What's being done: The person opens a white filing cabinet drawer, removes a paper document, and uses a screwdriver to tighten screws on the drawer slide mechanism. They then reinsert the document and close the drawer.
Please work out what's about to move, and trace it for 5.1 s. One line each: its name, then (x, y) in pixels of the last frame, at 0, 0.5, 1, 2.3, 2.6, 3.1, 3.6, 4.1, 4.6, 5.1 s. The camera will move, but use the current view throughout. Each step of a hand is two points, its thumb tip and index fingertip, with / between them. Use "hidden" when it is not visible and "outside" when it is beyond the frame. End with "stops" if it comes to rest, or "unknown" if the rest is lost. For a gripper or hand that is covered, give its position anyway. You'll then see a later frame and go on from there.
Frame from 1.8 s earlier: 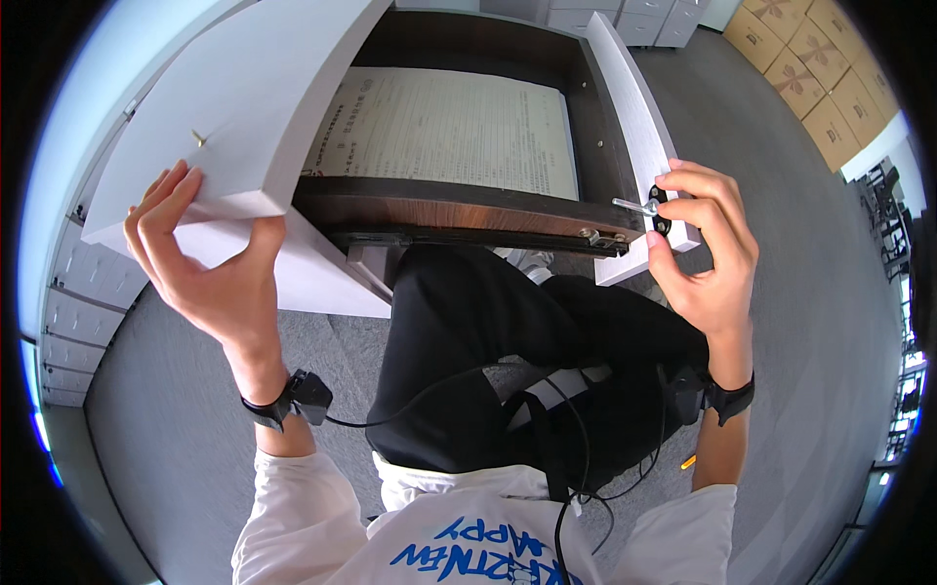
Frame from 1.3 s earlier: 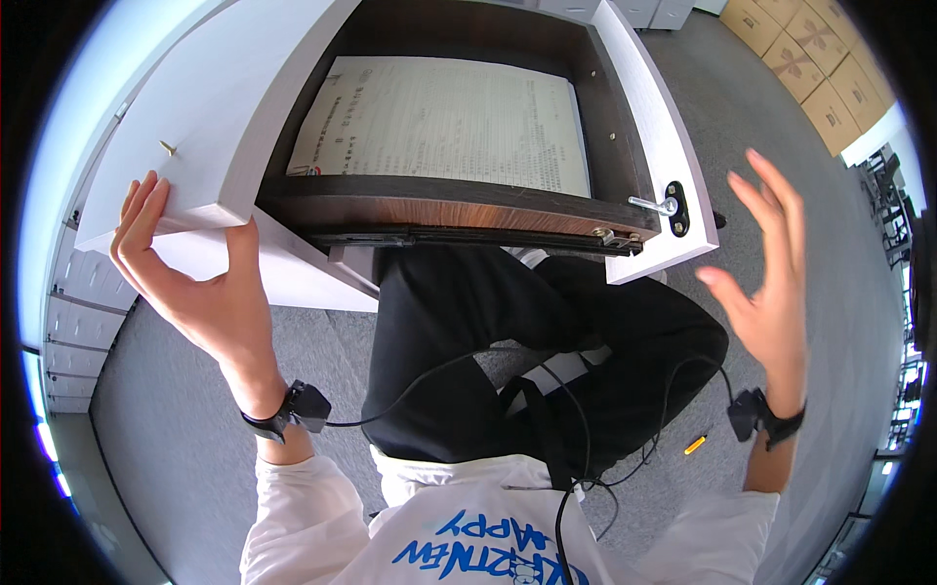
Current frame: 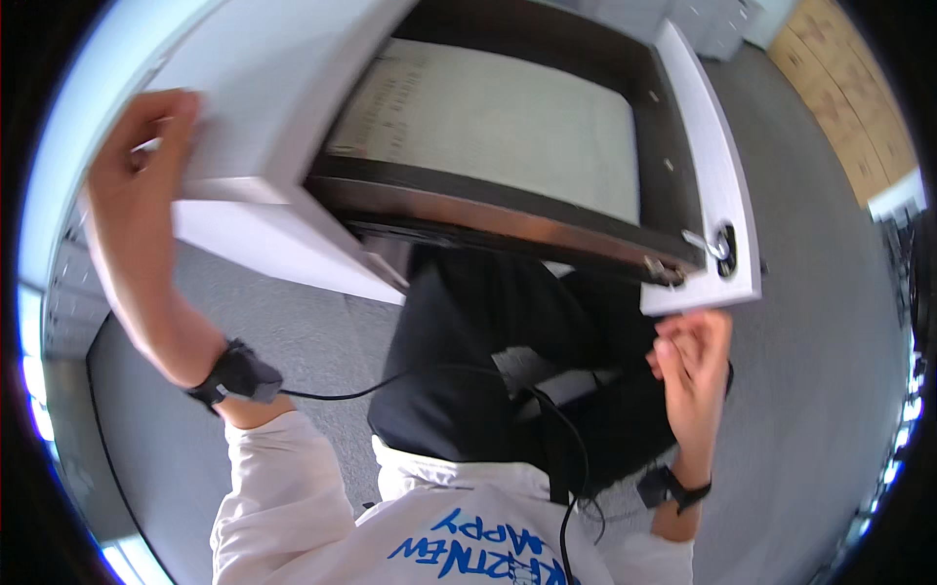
small brass screw: hidden hidden (579, 346) (629, 284) (638, 293) (633, 288) (646, 273) (640, 264) stops
left hand: (183, 111)/(180, 112) (540, 387)/(535, 369) (579, 355)/(586, 340) (627, 295)/(625, 283) (637, 306)/(630, 288) (630, 304)/(624, 287) (630, 288)/(631, 274) (632, 275)/(627, 264) stops
right hand: (659, 347)/(687, 321) (648, 312)/(661, 289) (661, 297)/(666, 287) (678, 289)/(686, 274) (678, 290)/(686, 271) (673, 292)/(684, 278) stops

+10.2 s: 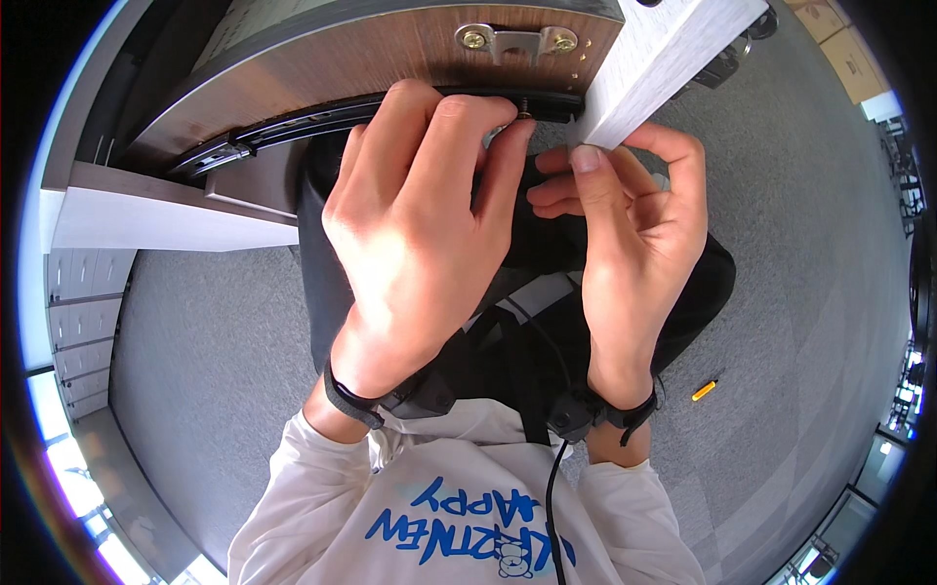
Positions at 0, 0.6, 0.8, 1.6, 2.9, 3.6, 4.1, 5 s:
small brass screw: (524, 110) (522, 106) (523, 107) (527, 109) (506, 97) stops
left hand: (506, 127)/(495, 115) (509, 118)/(496, 116) (513, 120)/(504, 118) (501, 126)/(496, 114) (476, 122)/(495, 115) (388, 98)/(439, 103) (437, 110)/(462, 121) (461, 88)/(497, 96)
right hand: (574, 149)/(614, 131) (570, 151)/(609, 133) (572, 151)/(609, 132) (579, 150)/(617, 135) (583, 145)/(610, 130) (706, 369)/(713, 362) (674, 319)/(680, 316) (639, 463)/(691, 385)

